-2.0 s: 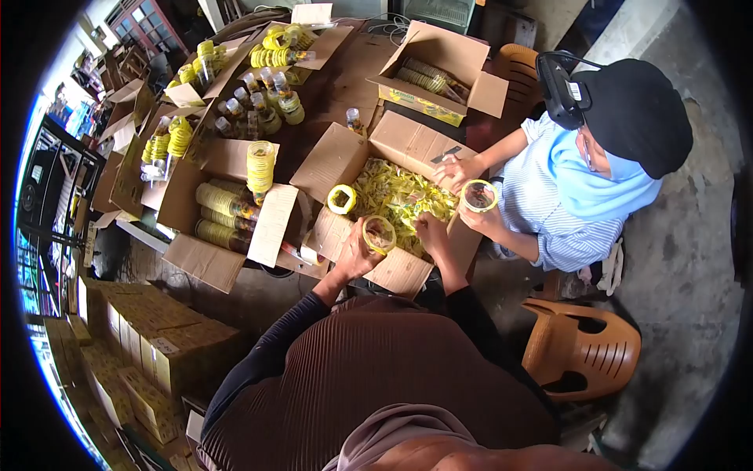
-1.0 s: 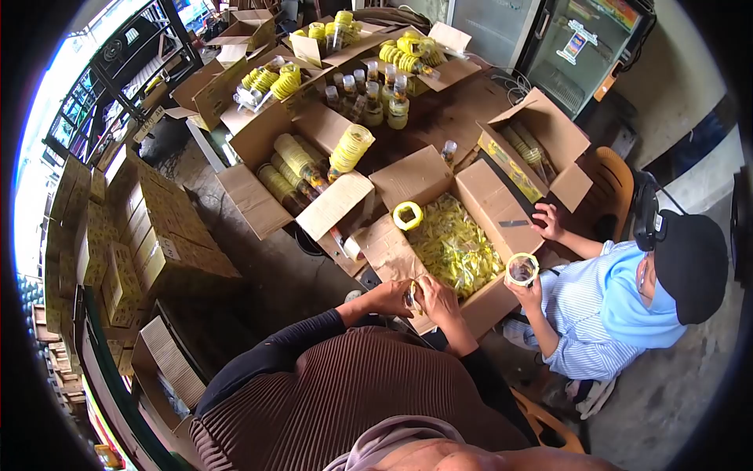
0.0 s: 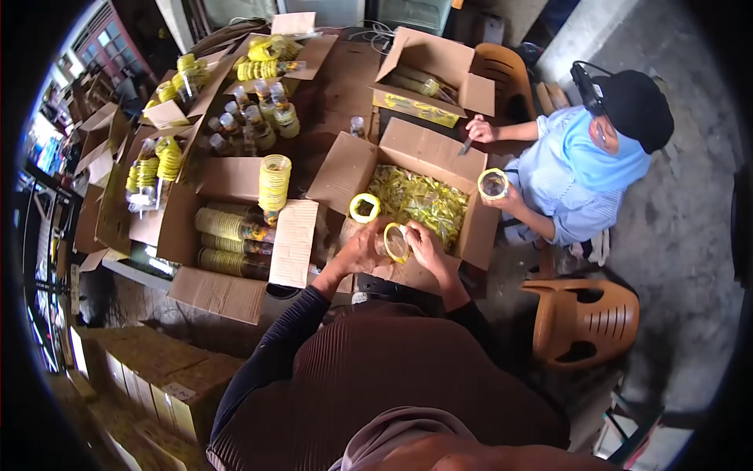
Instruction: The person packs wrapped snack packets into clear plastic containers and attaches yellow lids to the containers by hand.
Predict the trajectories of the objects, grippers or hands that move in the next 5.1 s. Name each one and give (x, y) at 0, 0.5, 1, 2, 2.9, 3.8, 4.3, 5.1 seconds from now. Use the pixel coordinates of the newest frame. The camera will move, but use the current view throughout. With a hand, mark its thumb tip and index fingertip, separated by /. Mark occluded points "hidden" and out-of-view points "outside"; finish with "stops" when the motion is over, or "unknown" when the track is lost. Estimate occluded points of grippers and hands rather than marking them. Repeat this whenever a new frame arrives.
clear plastic cup with yellow rim: (394, 243) (390, 240) (400, 245) (416, 255) (390, 260) (398, 224) (398, 235) (394, 264)
left hand: (393, 258)/(391, 217) (390, 256)/(387, 215) (394, 259)/(400, 221) (423, 245)/(422, 239) (403, 245)/(402, 241) (404, 245)/(405, 204) (405, 251)/(400, 205) (393, 269)/(397, 236)
right hand: (405, 226)/(408, 231) (410, 242)/(414, 238) (410, 255)/(412, 250) (416, 253)/(415, 256) (393, 248)/(397, 244) (431, 219)/(432, 213) (490, 258)/(495, 250) (407, 254)/(410, 250)

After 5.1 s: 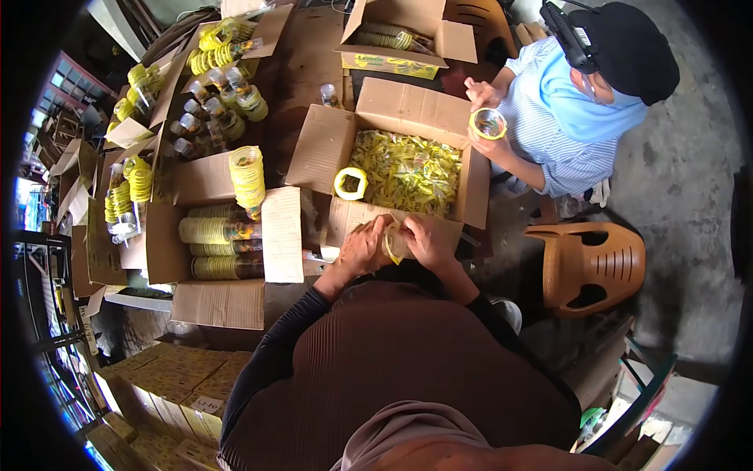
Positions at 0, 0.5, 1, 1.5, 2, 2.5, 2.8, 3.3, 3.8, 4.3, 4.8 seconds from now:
clear plastic cup with yellow rim: (392, 243) (390, 247) (398, 232) (394, 216) (397, 201) (384, 217) (384, 222) (386, 237) (404, 235) (439, 254) (440, 225)
left hand: (391, 248)/(390, 213) (390, 251)/(389, 228) (397, 236)/(393, 221) (406, 229)/(392, 194) (413, 223)/(411, 198) (385, 228)/(392, 224) (389, 232)/(389, 228) (389, 223)/(389, 205) (398, 221)/(401, 213) (430, 238)/(439, 221) (455, 231)/(461, 222)
right hand: (403, 229)/(407, 225) (398, 233)/(401, 228) (406, 212)/(407, 215) (413, 210)/(418, 216) (417, 213)/(419, 209) (401, 218)/(408, 218) (403, 219)/(407, 217) (408, 227)/(410, 220) (415, 224)/(423, 213) (446, 237)/(447, 232) (469, 231)/(476, 228)

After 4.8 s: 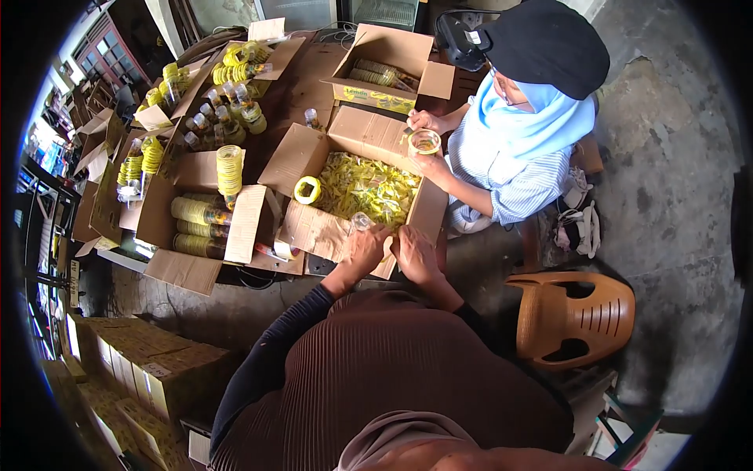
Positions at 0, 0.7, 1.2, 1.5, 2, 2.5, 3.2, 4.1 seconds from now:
clear plastic cup with yellow rim: (366, 228) (350, 247) (364, 243) (353, 241) (366, 245) (360, 248) (360, 250) (332, 221)
small flat metal blade: hidden hidden (414, 268) (414, 268) (414, 268) (416, 257) (422, 265) (350, 220)
left hand: (380, 237)/(388, 231) (354, 243)/(362, 234) (360, 248)/(351, 228) (353, 249)/(337, 229) (374, 257)/(356, 236) (373, 256)/(353, 240) (376, 257)/(350, 240) (351, 230)/(340, 227)
right hand: (394, 238)/(402, 237) (463, 218)/(463, 219) (394, 211)/(393, 208) (369, 233)/(371, 228) (385, 233)/(381, 241) (420, 268)/(423, 262) (424, 272)/(427, 267) (364, 231)/(362, 224)

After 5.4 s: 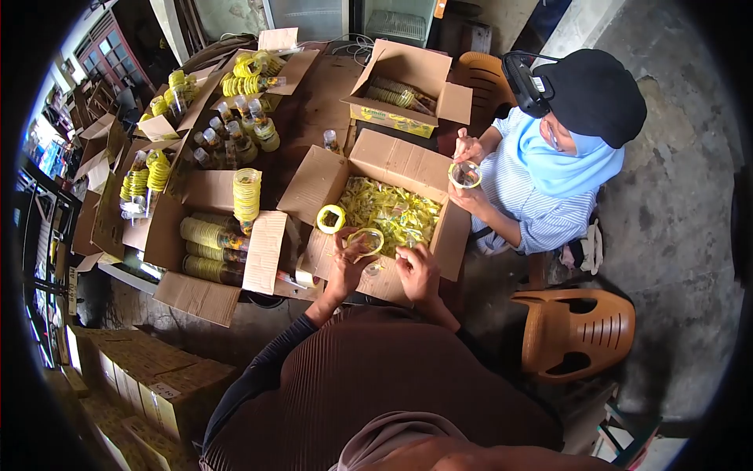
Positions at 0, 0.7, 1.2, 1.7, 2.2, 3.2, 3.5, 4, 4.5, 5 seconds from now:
clear plastic cup with yellow rim: (366, 245) (367, 253) (365, 249) (353, 243) (324, 268) (346, 244) (368, 246) (367, 244) (377, 254) (377, 251)
small flat metal blade: (393, 256) (392, 255) (388, 258) (387, 250) (351, 264) (368, 249) (384, 249) (388, 253) (396, 253) (400, 253)
left hand: (374, 255)/(367, 248) (374, 262)/(362, 232) (376, 262)/(364, 235) (362, 257)/(358, 230) (337, 279)/(319, 259) (359, 255)/(339, 226) (378, 260)/(365, 231) (376, 259)/(363, 227) (383, 266)/(370, 236) (389, 263)/(380, 236)
right hand: (399, 256)/(399, 247) (407, 254)/(405, 249) (399, 260)/(400, 254) (402, 253)/(402, 248) (373, 254)/(371, 249) (382, 251)/(381, 243) (393, 250)/(395, 247) (397, 255)/(397, 248) (396, 251)/(399, 244) (403, 258)/(403, 252)

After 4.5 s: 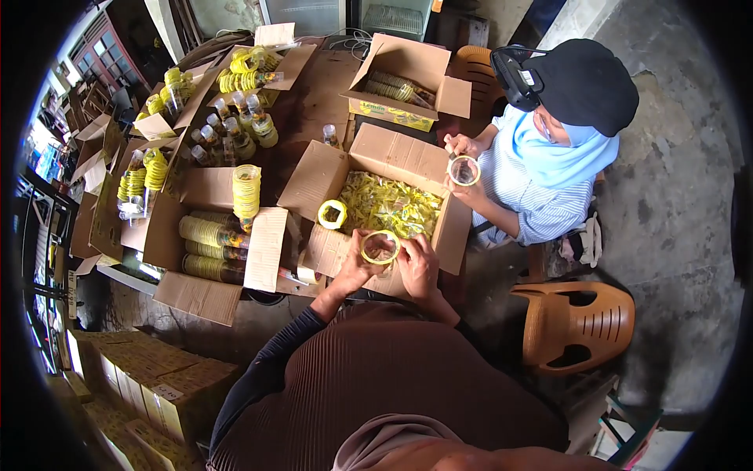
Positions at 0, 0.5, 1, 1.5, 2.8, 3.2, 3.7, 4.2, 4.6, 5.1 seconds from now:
clear plastic cup with yellow rim: (380, 248) (381, 246) (383, 249) (375, 245) (367, 239) (381, 241) stops
left hand: (386, 260)/(373, 231) (393, 258)/(383, 231) (380, 248)/(375, 243) (379, 250)/(375, 248) (374, 246)/(369, 239) (385, 244)/(382, 240) (386, 251)/(384, 248) stops

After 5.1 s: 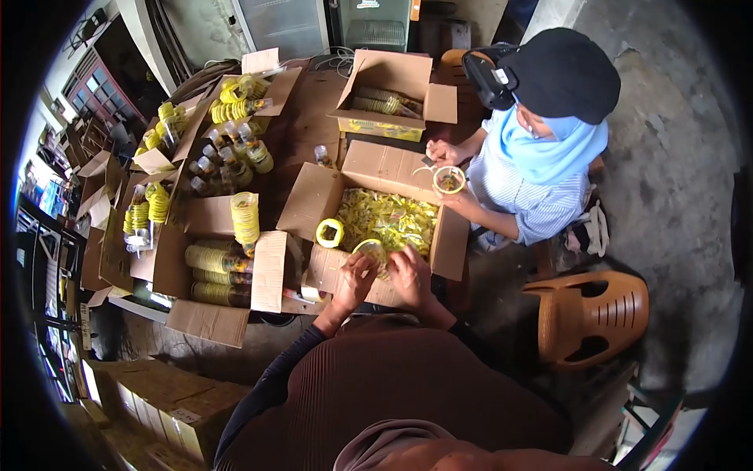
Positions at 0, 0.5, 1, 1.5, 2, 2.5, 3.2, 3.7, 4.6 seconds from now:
clear plastic cup with yellow rim: (371, 257) (382, 263) (381, 257) (400, 255) (404, 261) (400, 267) (372, 274) (382, 261) (391, 270)
left hand: (376, 264)/(374, 262) (383, 274)/(386, 269) (388, 267)/(387, 261) (401, 262)/(403, 259) (409, 265)/(404, 264) (408, 276)/(406, 272) (378, 285)/(372, 281) (386, 272)/(374, 260) (406, 273)/(375, 249)
right hand: (391, 261)/(393, 256) (401, 259)/(403, 256) (409, 266)/(412, 262) (416, 252)/(417, 246) (428, 267)/(431, 265) (428, 259)/(428, 256) (408, 275)/(410, 268) (399, 251)/(394, 251) (409, 258)/(407, 255)

